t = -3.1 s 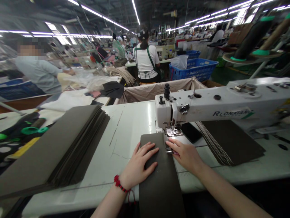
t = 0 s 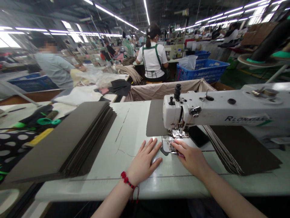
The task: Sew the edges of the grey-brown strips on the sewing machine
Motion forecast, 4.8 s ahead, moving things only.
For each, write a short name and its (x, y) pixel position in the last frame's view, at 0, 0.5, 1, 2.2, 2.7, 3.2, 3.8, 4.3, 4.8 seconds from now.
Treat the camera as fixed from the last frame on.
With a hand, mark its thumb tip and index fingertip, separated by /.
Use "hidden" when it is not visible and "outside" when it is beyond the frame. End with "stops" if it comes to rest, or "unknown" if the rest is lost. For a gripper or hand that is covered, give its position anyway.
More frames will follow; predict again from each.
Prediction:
grey-brown fabric strip: (157, 118) (157, 118) (157, 113) (155, 189) (171, 191) (175, 179) (177, 179) (173, 177) (173, 178)
small thread snips: (180, 154) (179, 153) (179, 153) outside outside (230, 209) (213, 196) (216, 197) (219, 196)
right hand: (180, 153)/(172, 144) (180, 154)/(172, 144) (180, 154)/(173, 144) outside outside (225, 210)/(221, 205) (216, 201)/(214, 206) (219, 204)/(218, 209) (220, 202)/(216, 206)

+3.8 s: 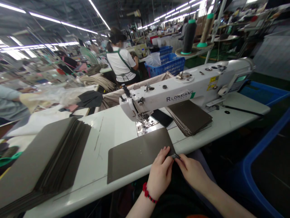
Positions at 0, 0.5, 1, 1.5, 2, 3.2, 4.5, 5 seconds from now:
grey-brown fabric strip: (140, 154) (139, 155) (139, 155) (139, 155) (139, 155) (129, 176) (24, 166) (26, 165)
small thread snips: (177, 157) (179, 158) (180, 156) (178, 157) (178, 158) (170, 163) hidden (198, 136)
left hand: (170, 163)/(174, 163) (173, 166)/(175, 164) (171, 160)/(173, 157) (172, 154)/(174, 155) (172, 155)/(174, 155) (124, 197)/(137, 181) (6, 201)/(26, 179) (50, 190)/(46, 173)
right hand: (178, 159)/(179, 164) (180, 161)/(182, 165) (179, 159)/(180, 163) (179, 160)/(181, 164) (180, 161)/(181, 165) (176, 166)/(164, 158) unknown

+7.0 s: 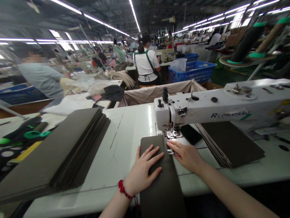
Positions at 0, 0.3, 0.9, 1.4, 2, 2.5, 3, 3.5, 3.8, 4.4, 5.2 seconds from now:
grey-brown fabric strip: (160, 180) (160, 178) (158, 173) (156, 155) (154, 138) (151, 127) (150, 124) stops

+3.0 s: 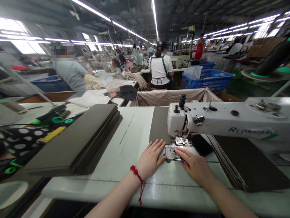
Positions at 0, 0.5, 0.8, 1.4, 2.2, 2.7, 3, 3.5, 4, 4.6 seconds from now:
grey-brown fabric strip: (161, 127) (161, 124) (161, 124) (160, 124) (160, 126) (136, 191) (156, 192) (165, 192) stops
small thread snips: (184, 162) (184, 161) (184, 162) (184, 161) (185, 161) (214, 193) outside outside outside outside
right hand: (185, 161)/(175, 151) (185, 161)/(175, 150) (185, 161)/(175, 151) (185, 160)/(175, 151) (185, 162)/(176, 152) (207, 191)/(199, 180) outside outside outside outside

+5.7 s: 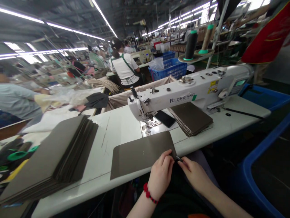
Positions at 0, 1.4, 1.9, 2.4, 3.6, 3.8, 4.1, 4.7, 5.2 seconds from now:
grey-brown fabric strip: (142, 154) (51, 154) (45, 157) stops
grey-brown fabric strip: (192, 117) (192, 117) (192, 118) (148, 165) (144, 159) (144, 159) (144, 158) (143, 151) (140, 138)
small thread snips: (179, 159) hidden (198, 135) hidden (153, 136) stops
left hand: (172, 164)/(174, 165) (36, 178)/(50, 163) (79, 175)/(82, 161) (157, 167)/(159, 151) (146, 148)/(146, 134) (146, 148)/(146, 134) (145, 147)/(146, 135) (142, 145)/(144, 135) (142, 144)/(144, 135)

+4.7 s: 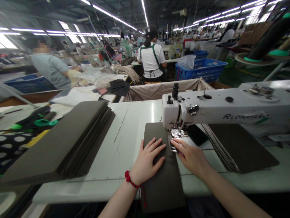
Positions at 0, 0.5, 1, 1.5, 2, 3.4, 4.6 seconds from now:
grey-brown fabric strip: (161, 165) (161, 147) (159, 132) (157, 122) (155, 117) (155, 118) (166, 175)
small thread snips: (179, 152) (178, 151) (178, 151) (179, 152) (180, 152) (179, 152) (225, 204)
left hand: (162, 158)/(167, 146) (163, 157)/(167, 146) (162, 156)/(166, 145) (163, 154)/(165, 141) (164, 154)/(164, 139) (165, 151)/(161, 134) (156, 195)/(164, 175)
right hand: (181, 152)/(172, 141) (181, 152)/(172, 142) (181, 152)/(172, 142) (182, 152)/(172, 141) (182, 152)/(172, 142) (181, 152)/(172, 142) (222, 208)/(219, 204)

